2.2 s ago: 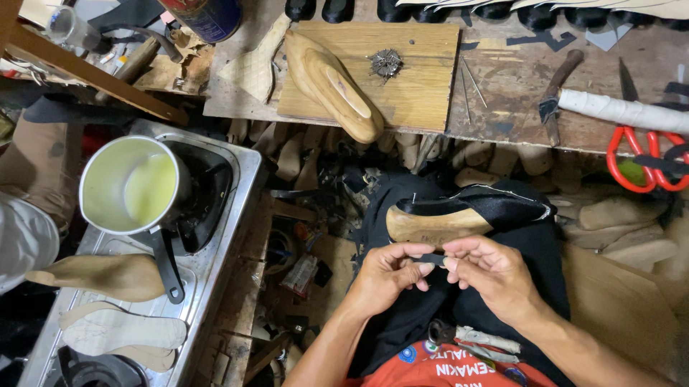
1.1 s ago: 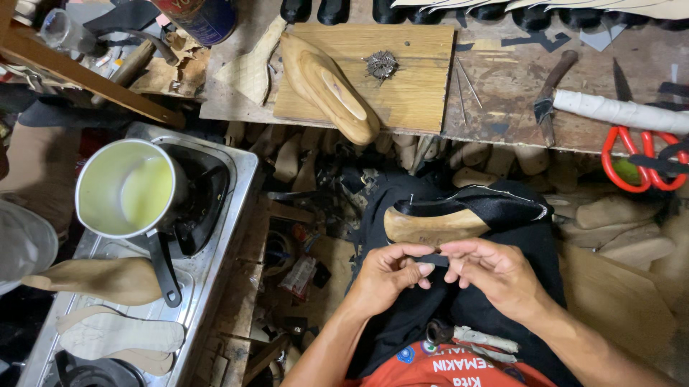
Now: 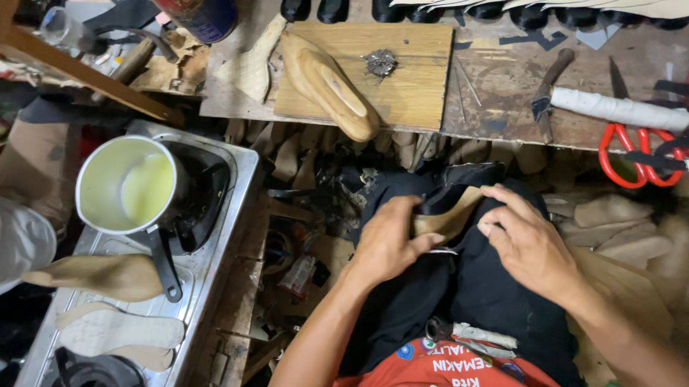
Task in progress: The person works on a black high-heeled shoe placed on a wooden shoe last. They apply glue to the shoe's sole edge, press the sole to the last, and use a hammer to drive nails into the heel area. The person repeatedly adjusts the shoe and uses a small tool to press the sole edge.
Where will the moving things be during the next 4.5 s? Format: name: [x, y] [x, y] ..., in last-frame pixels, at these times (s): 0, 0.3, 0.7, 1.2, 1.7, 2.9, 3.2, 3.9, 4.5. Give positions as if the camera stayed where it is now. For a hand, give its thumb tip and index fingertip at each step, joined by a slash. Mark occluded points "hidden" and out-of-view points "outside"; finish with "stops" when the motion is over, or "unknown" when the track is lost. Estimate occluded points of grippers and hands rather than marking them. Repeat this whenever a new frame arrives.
black slingback shoe with rhinestone trim: [458, 188] [469, 205] [458, 231] [461, 237] [454, 248] [465, 250] [487, 250] [488, 244] [490, 244]
wooden shoe last: [447, 220] [436, 240] [436, 255] [463, 259] [461, 265] [467, 270] stops
hammer with white-wrapped handle: [598, 105] [598, 105] [598, 105] [598, 105] [598, 105] [598, 105] [598, 105] [577, 215] [535, 315]
left hand: [431, 240]/[415, 201] [400, 253]/[406, 213] [418, 265]/[420, 232] [417, 268]/[425, 239] [440, 288]/[426, 254] [440, 289]/[465, 268] [439, 289]/[462, 264] [435, 282]/[458, 257] [435, 281]/[459, 256]
right hand: [482, 228]/[483, 221] [477, 269]/[475, 261] [462, 259]/[459, 254] [478, 254]/[477, 246] [470, 261]/[472, 257] [464, 260]/[460, 234] [532, 153]/[540, 137] [549, 228]/[555, 215] [512, 318]/[519, 309]

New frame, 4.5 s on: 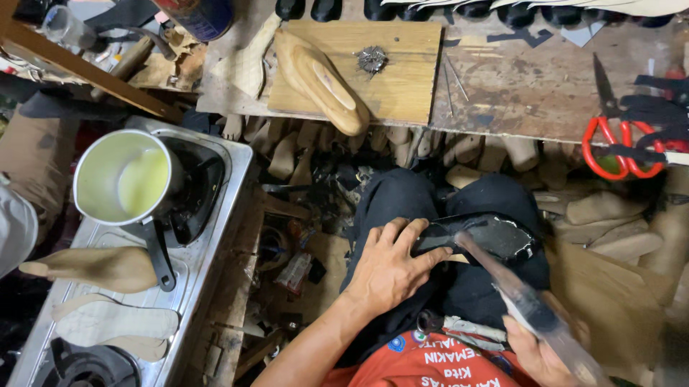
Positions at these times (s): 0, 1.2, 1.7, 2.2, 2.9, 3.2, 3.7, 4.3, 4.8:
black slingback shoe with rhinestone trim: [479, 238] [479, 233] [480, 233] [478, 236] [475, 205] [499, 226] [473, 219] [489, 230] [480, 229]
wooden shoe last: [456, 258] [454, 253] [455, 256] [455, 255] [441, 243] [464, 266] [449, 239] hidden hidden
hammer with white-wrapped handle: [522, 306] [500, 287] [520, 289] [538, 216] [545, 126] stops
lasting pincers with white-wrapped handles: [463, 328] [463, 328] [463, 328] [463, 328] [463, 328] [463, 328] [446, 323] [481, 276] [484, 262]
left hand: [425, 274]/[448, 249] [438, 257]/[425, 212] [438, 262]/[425, 210] [436, 261]/[422, 205] [413, 243]/[417, 219] [432, 261]/[440, 244] [425, 250]/[421, 195] [443, 266]/[447, 211] [436, 264]/[441, 213]
right hand: [501, 311]/[508, 302] [504, 300]/[513, 273] [515, 296]/[532, 264] [532, 242]/[549, 208] [527, 204]/[544, 167] [532, 238]/[592, 198] [447, 327]/[451, 292] [485, 301]/[471, 296] [478, 269]/[471, 250]

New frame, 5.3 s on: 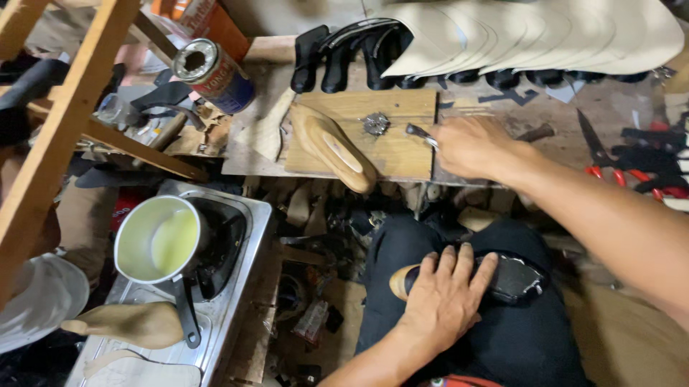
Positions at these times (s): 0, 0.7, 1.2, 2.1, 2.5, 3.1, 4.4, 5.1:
black slingback shoe with rhinestone trim: [497, 278] [435, 214] [390, 186] [407, 201] [397, 194] [396, 204] [367, 213] [431, 247]
wooden shoe last: [404, 283] [442, 262] [437, 240] [457, 258] [452, 251] [450, 260] [468, 352] [456, 346]
lasting pincers with white-wrapped handles: [427, 138] [478, 122] [491, 129] stops
small grey rectangular sheet: hidden hidden hidden hidden hidden hidden [370, 211] [436, 251]
left hand: [472, 314]/[489, 255] [445, 256]/[416, 197] [392, 209]/[431, 210] [419, 217]/[430, 214] [406, 221]/[435, 214] [358, 205]/[415, 195] [299, 202]/[373, 167] [357, 215]/[403, 191]
right hand: [444, 148]/[438, 140] [469, 134]/[479, 109] [474, 308]/[493, 285] [506, 303]/[494, 284] [478, 307]/[495, 272] [448, 315]/[488, 267] [502, 345]/[494, 300] [519, 281]/[515, 252]

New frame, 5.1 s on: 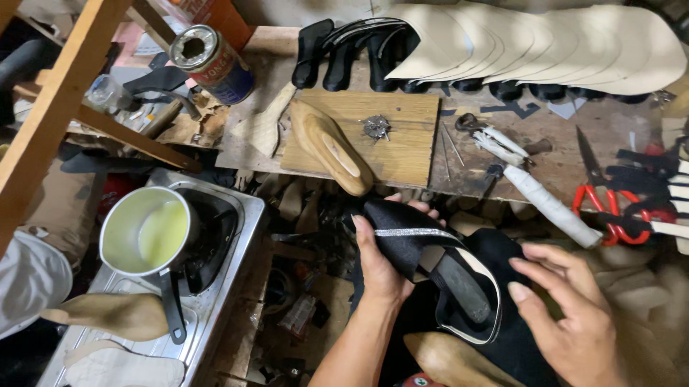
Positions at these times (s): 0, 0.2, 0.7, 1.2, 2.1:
black slingback shoe with rhinestone trim: [425, 255] [429, 253] [387, 256] [369, 257] [400, 231]
small grey rectangular sheet: [430, 259] [436, 256] [453, 249] [451, 154] [451, 154]
left hand: [353, 218]/[401, 196] [369, 222]/[418, 203] [305, 218]/[356, 196] [287, 223]/[337, 198] [317, 190]/[401, 172]
right hand: [509, 294]/[507, 265] [455, 289]/[470, 262] [460, 276]/[471, 248] [454, 256]/[450, 230] [473, 295]/[456, 271]

